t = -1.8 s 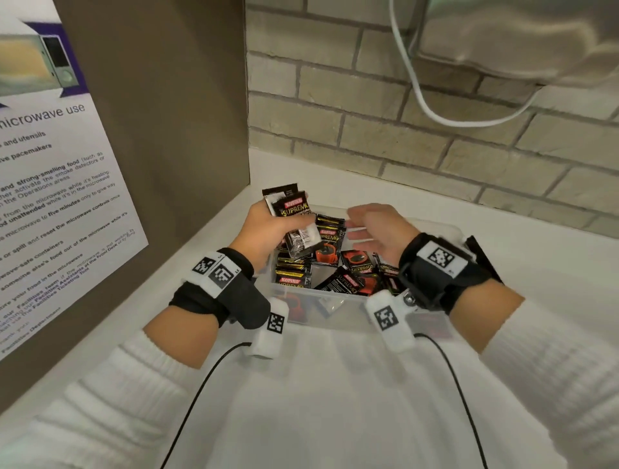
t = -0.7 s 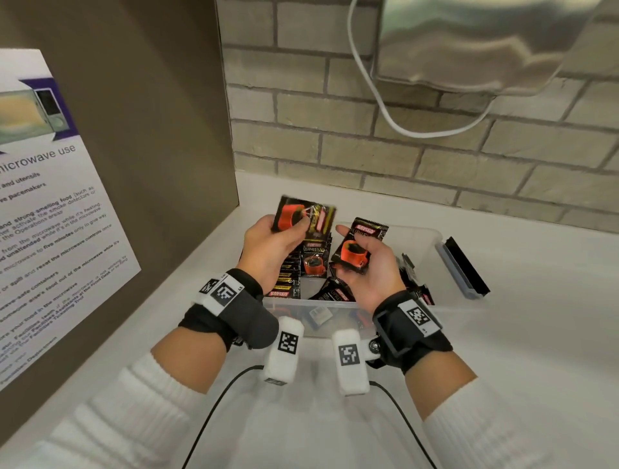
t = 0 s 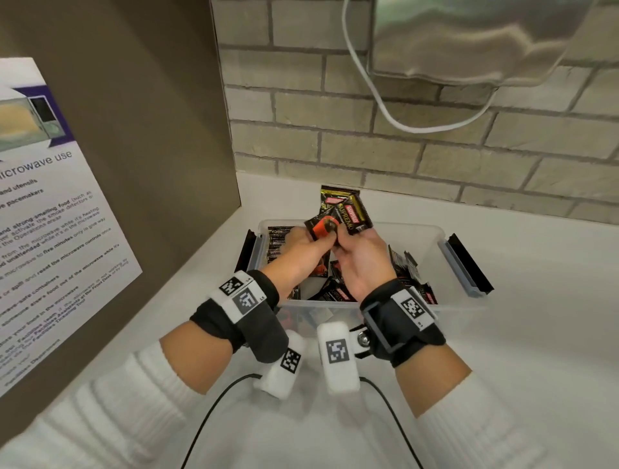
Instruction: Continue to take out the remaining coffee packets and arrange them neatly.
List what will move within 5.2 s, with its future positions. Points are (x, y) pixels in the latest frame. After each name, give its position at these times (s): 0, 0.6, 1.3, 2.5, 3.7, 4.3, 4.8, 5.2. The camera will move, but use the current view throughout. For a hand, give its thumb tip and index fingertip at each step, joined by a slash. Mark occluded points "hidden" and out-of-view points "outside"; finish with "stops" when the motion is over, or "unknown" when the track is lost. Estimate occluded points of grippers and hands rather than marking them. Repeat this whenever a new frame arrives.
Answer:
bunch of black coffee packets: (337, 215) (340, 236) (290, 231) (301, 243) (303, 260) (294, 246) (298, 257) (310, 249)
left hand: (342, 227)/(330, 236) (348, 245)/(350, 234) (295, 230)/(294, 221) (306, 241)/(305, 226) (307, 229)/(316, 228) (312, 244)/(320, 236) (325, 241)/(316, 235) (314, 217)/(322, 218)
right hand: (336, 230)/(336, 213) (354, 238)/(356, 231) (329, 292)/(344, 275) (354, 240)/(346, 232) (305, 252)/(299, 238) (273, 272)/(306, 211) (285, 281)/(302, 221) (281, 281)/(323, 202)

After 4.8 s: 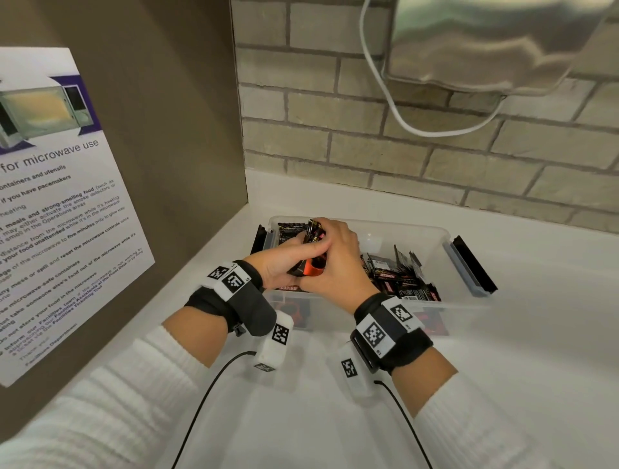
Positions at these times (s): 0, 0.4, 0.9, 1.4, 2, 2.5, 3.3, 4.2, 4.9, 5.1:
bunch of black coffee packets: (310, 251) (323, 244) (322, 227) (321, 242) (331, 235) (334, 236) (322, 259) (330, 264) stops
bunch of black coffee packets: hidden hidden hidden hidden hidden hidden hidden (428, 283) (433, 289) (422, 240)
left hand: (338, 237)/(327, 232) (327, 214)/(334, 216) (320, 200)/(326, 200) (313, 190)/(336, 206) (340, 234)/(338, 238) (330, 230)/(318, 225) (280, 243)/(272, 233) (287, 244)/(283, 233) stops
right hand: (297, 274)/(315, 217) (294, 274)/(336, 199) (318, 246)/(340, 196) (311, 266)/(321, 196) (322, 258)/(341, 193) (338, 238)/(333, 227) (322, 251)/(321, 262) (406, 281)/(389, 251) (437, 294)/(424, 291) (422, 251)/(414, 246)

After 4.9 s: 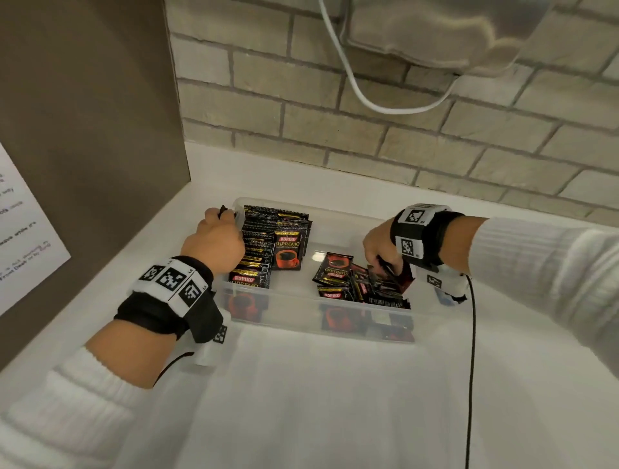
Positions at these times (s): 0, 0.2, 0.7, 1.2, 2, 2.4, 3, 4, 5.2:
bunch of black coffee packets: (390, 269) (382, 222) (294, 228) (276, 225) (290, 222) (300, 227) (300, 224) (287, 232) (288, 250)
left hand: (237, 231)/(231, 215) (239, 230)/(230, 219) (297, 193)/(308, 197) (288, 207)/(292, 209) (315, 245)/(284, 196) (299, 231)/(299, 209) (293, 225)/(280, 207) (303, 211)/(314, 227) (237, 219)/(234, 210)
right hand: (394, 274)/(381, 271) (381, 233)/(373, 228) (291, 221)/(292, 206) (306, 231)/(299, 219) (303, 209)/(284, 214) (306, 224)/(296, 217) (314, 227)/(310, 217) (269, 260)/(284, 201) (299, 245)/(301, 238)

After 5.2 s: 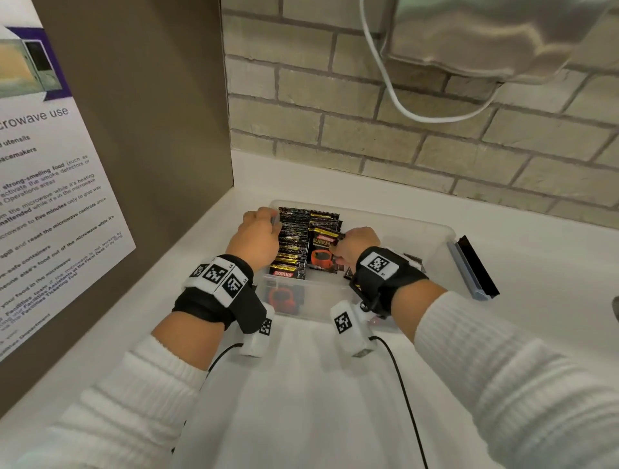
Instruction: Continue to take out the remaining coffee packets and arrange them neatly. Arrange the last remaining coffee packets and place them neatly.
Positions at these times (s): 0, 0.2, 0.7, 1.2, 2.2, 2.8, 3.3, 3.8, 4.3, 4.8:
bunch of black coffee packets: (324, 250) (319, 256) (320, 256) (339, 264) stops
bunch of black coffee packets: hidden hidden hidden hidden (387, 286) (382, 219) (334, 223) (328, 233) (323, 232) (315, 220)
left hand: (277, 220)/(274, 212) (277, 219)/(274, 211) (277, 221)/(275, 211) (278, 219)/(275, 213) (279, 224)/(280, 212) (306, 204)/(304, 201) (323, 222)/(321, 212) (323, 211)/(318, 188) (320, 203)/(318, 191) (328, 217)/(320, 200)
right hand: (333, 247)/(335, 241) (315, 260)/(324, 251) (332, 251)/(328, 260) (346, 255)/(344, 244) (400, 297)/(380, 282) (387, 218)/(384, 204) (358, 215)/(361, 208) (351, 228)/(354, 220) (356, 240)/(350, 233) (326, 214)/(335, 223)

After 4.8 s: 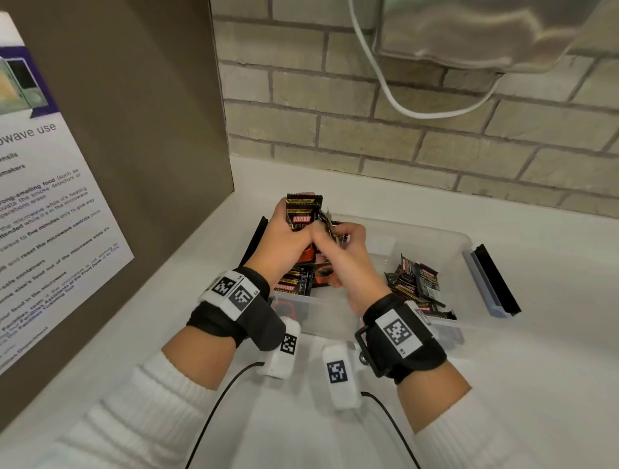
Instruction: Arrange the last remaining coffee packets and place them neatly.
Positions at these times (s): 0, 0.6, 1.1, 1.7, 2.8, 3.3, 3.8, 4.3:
bunch of black coffee packets: (309, 224) (313, 223) (314, 224) (315, 230) (317, 231) (317, 237) (324, 234) (315, 231)
left hand: (322, 221)/(314, 203) (314, 218)/(302, 198) (327, 220)/(310, 196) (323, 226)/(310, 201) (320, 216)/(313, 202) (288, 195)/(325, 214) (292, 192)/(323, 209) (332, 209)/(335, 220)
right hand: (319, 218)/(330, 227) (402, 212)/(374, 215) (343, 229)/(348, 215) (340, 229)/(345, 223) (337, 231)/(335, 225) (316, 234)/(322, 225) (325, 235)/(345, 210) (316, 233)/(340, 192)

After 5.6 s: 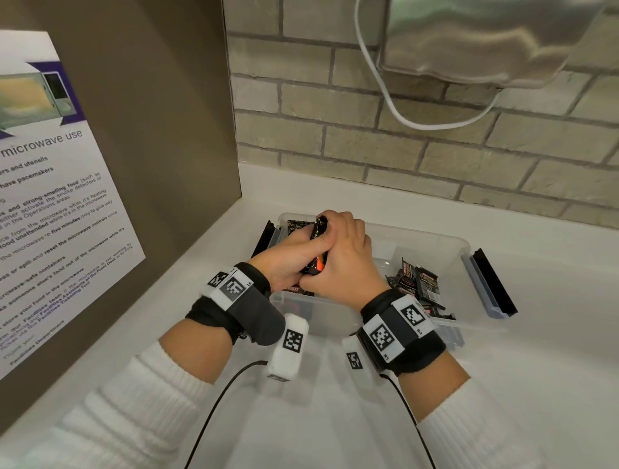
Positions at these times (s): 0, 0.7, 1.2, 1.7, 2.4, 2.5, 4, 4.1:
bunch of black coffee packets: (317, 245) (324, 237) (339, 279) (328, 277) (330, 280) stops
left hand: (336, 224)/(347, 234) (334, 242)/(331, 221) (284, 236)/(273, 233) (281, 236)/(273, 234) (280, 239)/(274, 233) (285, 237)/(284, 219) (318, 260)/(334, 243) (320, 260)/(335, 239)
right hand: (300, 267)/(318, 218) (329, 245)/(323, 239) (350, 280)/(347, 278) (319, 282)/(319, 273) (391, 268)/(393, 260) (373, 277)/(375, 273) (354, 294)/(339, 286) (357, 291)/(338, 286)

